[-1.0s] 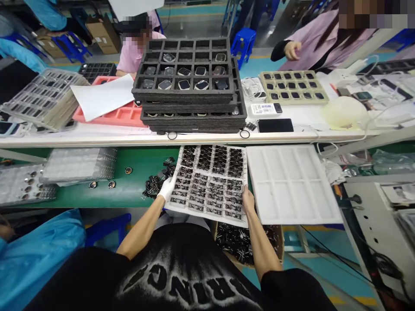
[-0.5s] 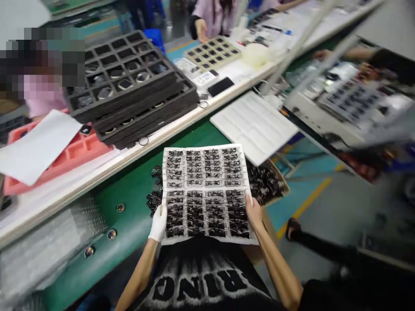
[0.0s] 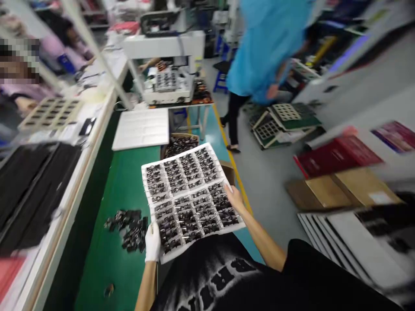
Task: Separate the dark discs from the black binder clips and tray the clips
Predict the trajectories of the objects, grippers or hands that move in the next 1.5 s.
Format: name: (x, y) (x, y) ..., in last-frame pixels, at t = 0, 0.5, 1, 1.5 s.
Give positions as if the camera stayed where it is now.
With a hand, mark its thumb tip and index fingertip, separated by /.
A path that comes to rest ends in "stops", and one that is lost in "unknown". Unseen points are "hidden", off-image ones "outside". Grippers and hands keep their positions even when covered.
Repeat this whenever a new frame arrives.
white tray filled with binder clips: (190, 198) (247, 200) (317, 281) (376, 306)
right hand: (224, 185)/(226, 193) (300, 237)/(291, 242) outside outside

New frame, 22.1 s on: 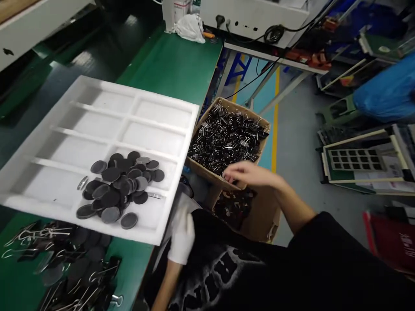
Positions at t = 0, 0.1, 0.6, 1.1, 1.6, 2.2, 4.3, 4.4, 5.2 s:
handful of black binder clips: hidden hidden hidden hidden (215, 124) (215, 130) outside outside outside
right hand: (223, 173)/(220, 178) (229, 140)/(226, 144) (210, 116)/(214, 109) (220, 134)/(221, 132) (217, 126)/(216, 122) (213, 130)/(213, 129) outside outside (39, 296)/outside

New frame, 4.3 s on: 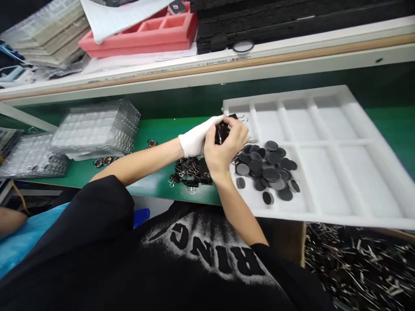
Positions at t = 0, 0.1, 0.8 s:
handful of black binder clips: (224, 130) (215, 133) (198, 144)
right hand: (219, 126)/(224, 119) (208, 130)/(215, 123) (214, 152)/(218, 132)

